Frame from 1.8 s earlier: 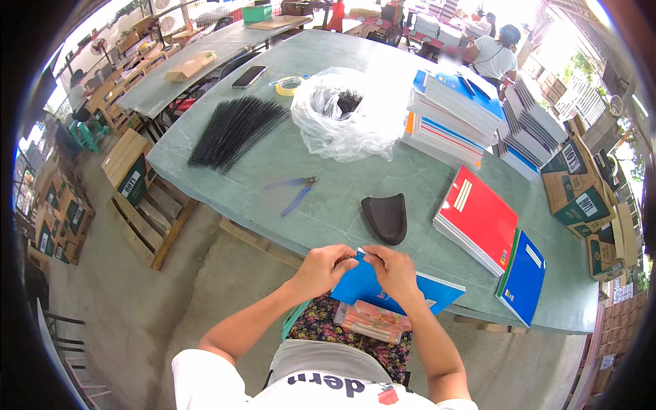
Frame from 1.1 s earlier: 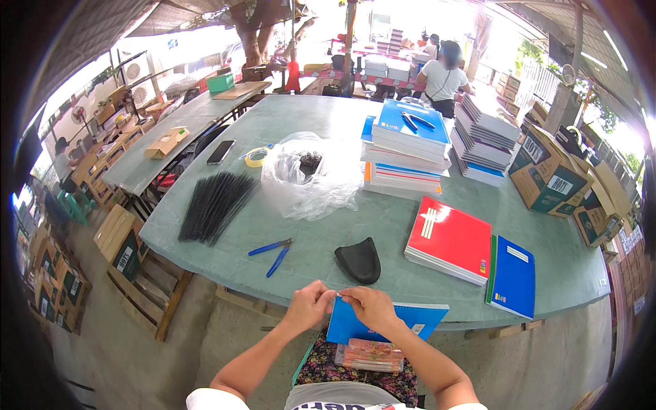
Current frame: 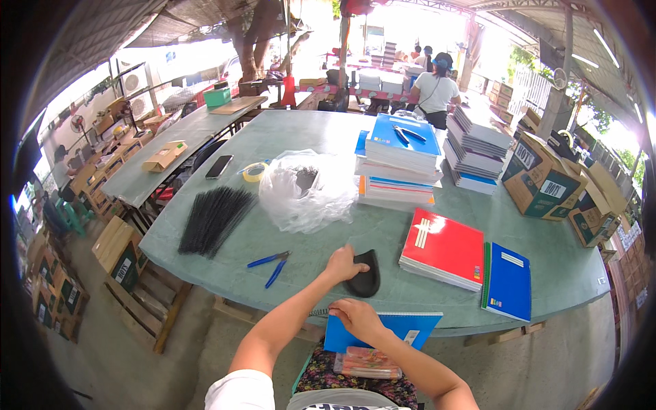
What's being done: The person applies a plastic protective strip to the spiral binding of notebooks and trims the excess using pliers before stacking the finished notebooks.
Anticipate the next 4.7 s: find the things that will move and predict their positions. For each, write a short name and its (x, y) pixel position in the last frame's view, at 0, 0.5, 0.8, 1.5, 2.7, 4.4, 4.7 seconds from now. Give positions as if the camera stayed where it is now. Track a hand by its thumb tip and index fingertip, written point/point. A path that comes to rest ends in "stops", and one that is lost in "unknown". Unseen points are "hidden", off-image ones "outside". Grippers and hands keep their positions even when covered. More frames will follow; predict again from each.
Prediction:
light blue notebook: (383, 332) (380, 332) (378, 330) (378, 336) (379, 329) (374, 335) (365, 330)
black rubber pad: (364, 275) (330, 323) (325, 304) (342, 337) (367, 336) (361, 269) (361, 269)
black spiral coil: (308, 313) (293, 295) (299, 300) (314, 313) (340, 300) (358, 310) (363, 311)
left hand: (362, 264)/(348, 252) (323, 321)/(331, 307) (314, 305)/(317, 287) (332, 329)/(344, 321) (365, 330)/(380, 318) (404, 318)/(404, 314) (412, 327)/(415, 318)
right hand: (335, 314)/(331, 303) (389, 323)/(395, 317) (383, 325)/(390, 321) (371, 324)/(376, 320) (420, 328)/(422, 321) (415, 331)/(412, 323) (414, 334)/(411, 330)

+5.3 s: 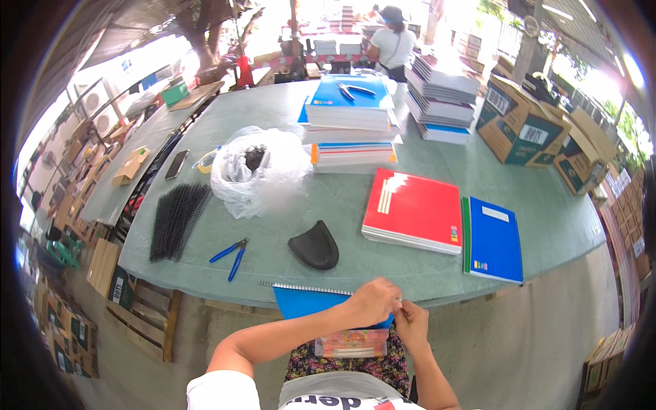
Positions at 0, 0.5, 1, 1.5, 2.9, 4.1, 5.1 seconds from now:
light blue notebook: (328, 306) (327, 303) (322, 303) (333, 305) (344, 311) (492, 215) (506, 249)
blue-handled pliers: (235, 254) (235, 254) (235, 254) (235, 254) (279, 311) (244, 248) (237, 257)
black spiral coil: (323, 290) (320, 288) (320, 289) (324, 282) (360, 289) (525, 173) (480, 241)
left hand: (395, 305)/(394, 300) (395, 302)/(393, 298) (396, 299)/(394, 295) (295, 262)/(288, 231) (279, 311)/(292, 312) (252, 245)/(242, 230) (477, 248)/(473, 242)
right hand: (393, 308)/(395, 310) (394, 305)/(395, 310) (393, 302)/(393, 306) (411, 282)/(413, 268) (291, 290)/(291, 283) (528, 225)/(533, 216) (526, 268)/(528, 266)

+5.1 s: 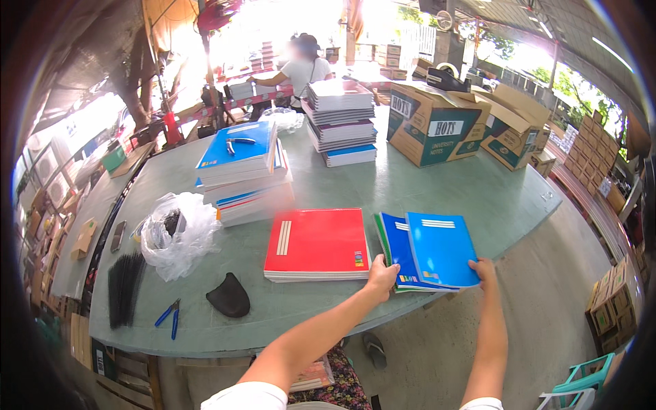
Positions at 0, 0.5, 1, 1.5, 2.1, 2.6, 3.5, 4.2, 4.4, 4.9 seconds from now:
light blue notebook: (443, 249) (431, 268) (453, 230) hidden hidden hidden hidden hidden hidden hidden
black rubber pad: (229, 296) (229, 296) (229, 296) (229, 296) (207, 291) (209, 296) stops
cream-white notebook: hidden hidden hidden hidden hidden hidden (256, 314) (277, 351) stops
batch of notebooks with red and yellow covers: (318, 242) (318, 242) (318, 242) (318, 242) (318, 242) (314, 239) (249, 281) (271, 331) stops
dark blue and green notebook pile: (401, 251) (426, 209) (417, 238) stops
left hand: (396, 263)/(391, 258) (393, 230)/(392, 222) (438, 286)/(435, 272) (395, 302)/(379, 292) (243, 306)/(237, 294) unknown
right hand: (467, 263)/(471, 260) (462, 252)/(461, 254) (442, 241)/(448, 234) (336, 212)/(335, 205) (288, 276)/(271, 265) (283, 281)/(273, 269) (323, 337)/(317, 318) (330, 339)/(337, 329) (311, 312)/(310, 309) (317, 315)/(310, 316)

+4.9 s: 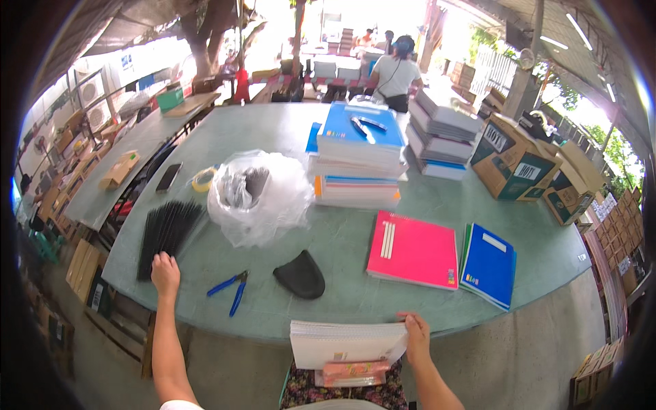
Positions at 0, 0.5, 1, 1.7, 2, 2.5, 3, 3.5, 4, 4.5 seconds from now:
black rubber pad: (300, 276) (300, 276) (300, 276) (300, 276) (300, 276) (300, 276) (300, 276) (294, 275) (292, 350) (289, 342)
black spiral coil: hidden hidden hidden (240, 378) (242, 377) (279, 344) (272, 343) (267, 341) (266, 333) (269, 334)
cream-white notebook: (346, 346) (350, 348) (358, 356) (355, 348) (355, 347) (353, 349) (356, 346) (358, 345) (346, 347) (340, 349)
left hand: (172, 259)/(168, 258) (119, 285)/(109, 274) (281, 369)/(278, 346) (291, 346)/(286, 342) (289, 344)/(283, 339) (288, 343)/(280, 334) (287, 321)/(279, 303) (281, 272)/(265, 262) (280, 350)/(292, 334) (273, 344)/(283, 329)
right hand: (407, 317)/(397, 317) (313, 339)/(308, 323) (309, 359)/(312, 349) (298, 340)/(302, 332) (301, 342)/(301, 334) (302, 344)/(302, 339) (303, 340)/(306, 333) (298, 338)/(304, 332) (359, 343)/(366, 336) (349, 342)/(354, 339)

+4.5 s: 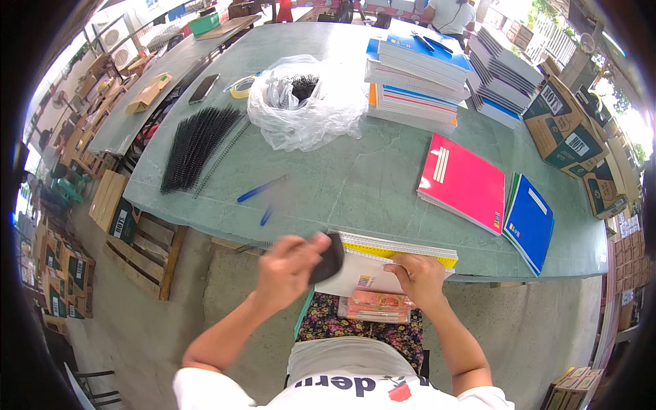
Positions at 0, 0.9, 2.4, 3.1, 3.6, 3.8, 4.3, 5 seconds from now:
black rubber pad: (326, 258) (348, 290) (399, 285) (387, 199) (347, 190) stops
blue-handled pliers: (268, 195) (268, 195) (268, 195) (268, 195) (268, 195) (268, 195) (268, 195) (281, 198)
black spiral coil: (302, 248) (307, 251) (366, 250) (381, 262) (371, 257) (369, 262) (361, 260) (332, 255)
cream-white notebook: (376, 276) (369, 279) (366, 271) (376, 277) (358, 275) (353, 276) (349, 274) (345, 279)
left hand: (305, 261)/(321, 243) (330, 291)/(351, 279) (387, 276)/(405, 261) (381, 190)/(384, 172) (429, 288)/(438, 277) (432, 290)/(434, 278) (424, 295)/(426, 288) (273, 221)/(273, 191)
right hand: (389, 268)/(395, 265) (376, 272)/(384, 266) (427, 270)/(419, 266) (436, 276)/(416, 273) (420, 285)/(415, 282) (418, 285)/(414, 284) (418, 291)/(417, 289) (334, 275)/(337, 255)

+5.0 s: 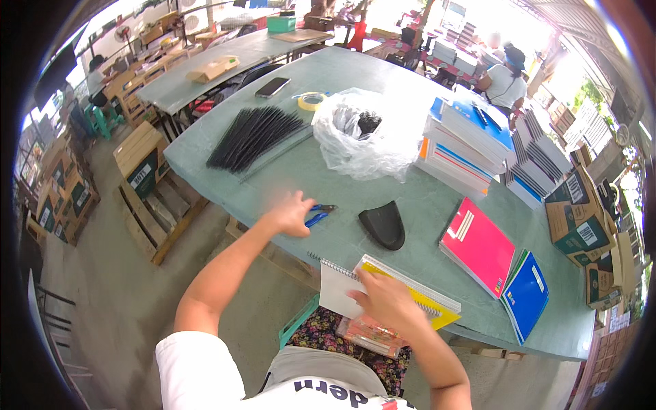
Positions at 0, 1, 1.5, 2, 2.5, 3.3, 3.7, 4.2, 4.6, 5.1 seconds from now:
blue-handled pliers: (316, 213) (322, 281) (322, 283) (319, 282) (328, 283) (316, 204) (312, 210) stops
black spiral coil: (354, 276) (408, 296) (413, 300) (415, 296) (411, 296) (389, 320) (585, 242) (515, 274) stops
black spiral coil: hidden hidden hidden hidden hidden hidden hidden hidden (267, 148) (237, 180)
cream-white notebook: (359, 299) (366, 301) (370, 303) (372, 300) (369, 298) (392, 322) (571, 265) (531, 294) stops
left hand: (302, 231)/(309, 205) (323, 296)/(325, 287) (320, 291)/(316, 279) (317, 292)/(316, 280) (334, 291)/(330, 291) (317, 210)/(313, 192) (270, 178)/(265, 165) (245, 171)/(242, 158) (237, 170)/(235, 166) (225, 128)/(233, 128)
right hand: (351, 293)/(357, 277) (344, 271)/(337, 257) (345, 273)/(329, 266) (346, 271)/(345, 257) (348, 269)/(353, 261) (389, 333)/(396, 311) (571, 278)/(578, 269) (509, 270)/(513, 269) (445, 297)/(441, 292) (365, 284)/(369, 270)

